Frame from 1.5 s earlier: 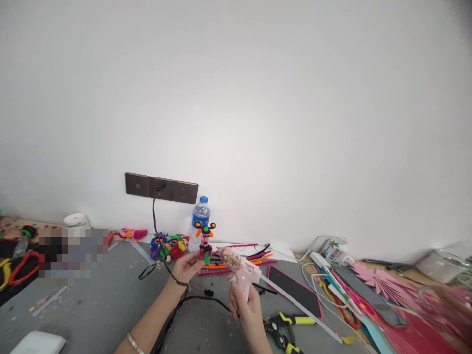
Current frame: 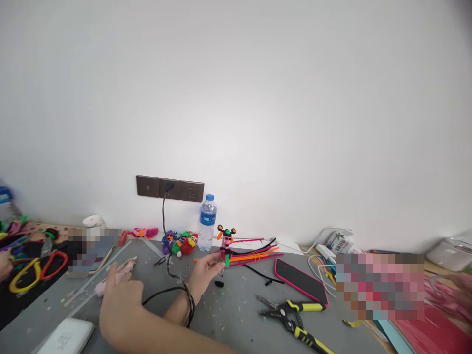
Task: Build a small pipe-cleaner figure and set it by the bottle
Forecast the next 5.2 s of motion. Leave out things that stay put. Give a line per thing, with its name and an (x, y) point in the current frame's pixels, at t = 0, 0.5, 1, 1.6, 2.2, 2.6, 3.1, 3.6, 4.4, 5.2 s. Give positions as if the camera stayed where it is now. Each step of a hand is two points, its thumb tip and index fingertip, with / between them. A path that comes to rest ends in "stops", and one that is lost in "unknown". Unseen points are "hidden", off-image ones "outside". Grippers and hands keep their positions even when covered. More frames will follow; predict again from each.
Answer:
pink hot glue gun: (112, 279) (119, 286) stops
pipe-cleaner figure with orange ears: (226, 245) (216, 238) (216, 238) (216, 238) (223, 244) (227, 245) stops
small black pipe-cleaner piece: (219, 283) (219, 283) (221, 283) (220, 284) (233, 249) (227, 251) stops
left hand: (226, 261)/(228, 258) (216, 251)/(216, 247) (218, 253)/(216, 247) (217, 253)/(216, 248) (222, 258)/(222, 252) (226, 259)/(228, 255) stops
right hand: (105, 311)/(114, 264) (202, 340)/(201, 332) (222, 288)/(219, 282) (227, 286)/(222, 285) (241, 251)/(240, 250) (234, 256)/(231, 255) (233, 256)/(231, 252) (234, 255)/(232, 254) stops

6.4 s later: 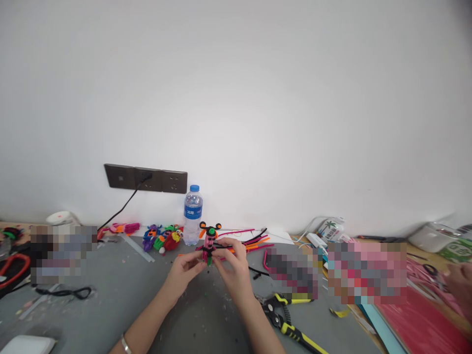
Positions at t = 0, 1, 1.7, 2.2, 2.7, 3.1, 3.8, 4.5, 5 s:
pipe-cleaner figure with orange ears: (209, 244) (210, 244) (215, 255) (216, 256) (212, 244) (205, 239) (203, 244) stops
right hand: (217, 254)/(213, 255) (216, 254)/(214, 252) (228, 247)/(226, 245) (226, 248)/(225, 251) (257, 235)/(254, 238) (241, 238)/(242, 234) (209, 255)/(203, 248) (208, 256)/(204, 251) (208, 255)/(204, 252)

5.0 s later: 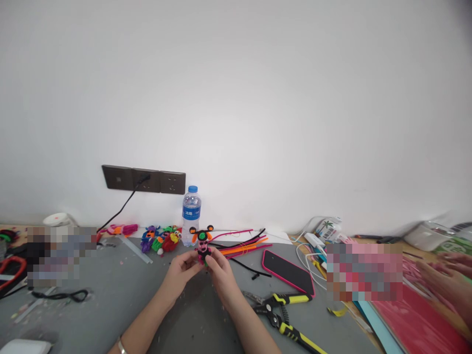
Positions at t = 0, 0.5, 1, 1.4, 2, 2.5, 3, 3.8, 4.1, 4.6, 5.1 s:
pipe-cleaner figure with orange ears: (202, 246) (203, 244) (191, 231) (162, 221) (147, 229) (131, 230) (129, 224) (144, 227) (146, 227) stops
left hand: (205, 261)/(207, 255) (205, 261)/(207, 255) (188, 246)/(189, 242) (162, 235)/(159, 230) (143, 236)/(142, 234) (136, 244)/(132, 237) (134, 238)/(132, 234) (136, 241)/(135, 233) (137, 241)/(135, 236) (136, 241)/(137, 237) (134, 237)/(133, 236)
right hand: (206, 256)/(202, 253) (207, 255)/(203, 252) (212, 251)/(205, 245) (222, 246)/(211, 248) (224, 245)/(214, 248) (224, 244)/(214, 248) (225, 243)/(215, 248) (224, 244)/(215, 248) (224, 244)/(214, 248) (228, 242)/(226, 256) (247, 238)/(245, 243)

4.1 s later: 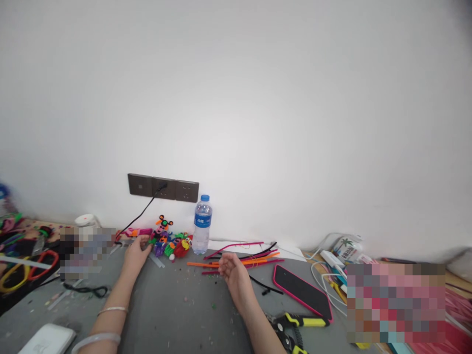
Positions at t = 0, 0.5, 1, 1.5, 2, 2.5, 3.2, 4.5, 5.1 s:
bunch of orange, pink and black pipe cleaners: (239, 259) (239, 259) (239, 259) (239, 259) (237, 261) (237, 261) (236, 263) (229, 252) (243, 256)
left hand: (151, 244)/(150, 239) (150, 244)/(151, 240) (150, 239)/(148, 239) (172, 240)/(163, 251) (208, 270)/(212, 274) (207, 279)/(215, 271) (204, 277)/(212, 270) (205, 264)/(207, 267) (205, 263)/(207, 262)
right hand: (234, 253)/(224, 257) (238, 251)/(236, 266) (258, 249)/(256, 254) (237, 272)/(227, 255) (227, 268)/(215, 266) (252, 260)/(250, 266) (245, 272)/(231, 260) (237, 260)/(238, 254) (271, 246)/(269, 252)

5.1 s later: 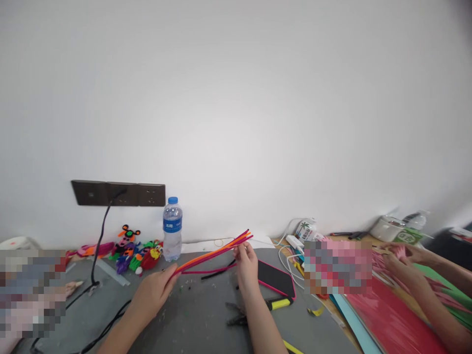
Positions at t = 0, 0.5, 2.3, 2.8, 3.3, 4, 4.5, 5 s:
bunch of orange, pink and black pipe cleaners: (213, 257) (214, 261) (185, 264) (187, 263) (193, 259) stops
left hand: (175, 272)/(179, 270) (167, 274)/(174, 269) (158, 279)/(158, 280) (156, 280)/(169, 266) (161, 273)/(171, 262) (161, 269)/(167, 260) (171, 270)/(178, 266) (177, 293)/(180, 289)
right hand: (241, 242)/(241, 248) (267, 244)/(267, 246) unknown

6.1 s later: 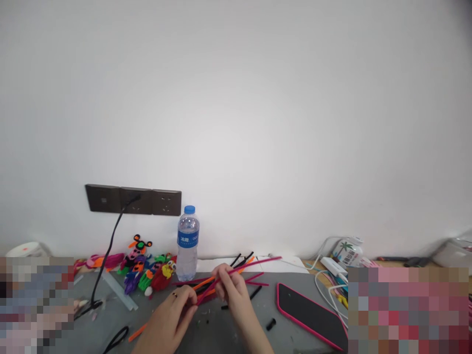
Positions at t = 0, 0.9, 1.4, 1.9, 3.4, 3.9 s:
bunch of orange, pink and black pipe cleaners: (209, 285) (219, 280) stops
pair of magenta pipe cleaners: (240, 268) (190, 295) (190, 305) (190, 311) (193, 304) (191, 311)
left hand: (193, 303)/(194, 309) (184, 288)/(182, 286) (188, 294)/(188, 293) (192, 298)/(191, 300) (186, 283)/(191, 284) (185, 286)/(182, 301)
right hand: (223, 268)/(213, 274) (200, 291)/(195, 333) (193, 310)/outside (190, 325)/outside (189, 304)/(195, 343) (191, 298)/(197, 333)

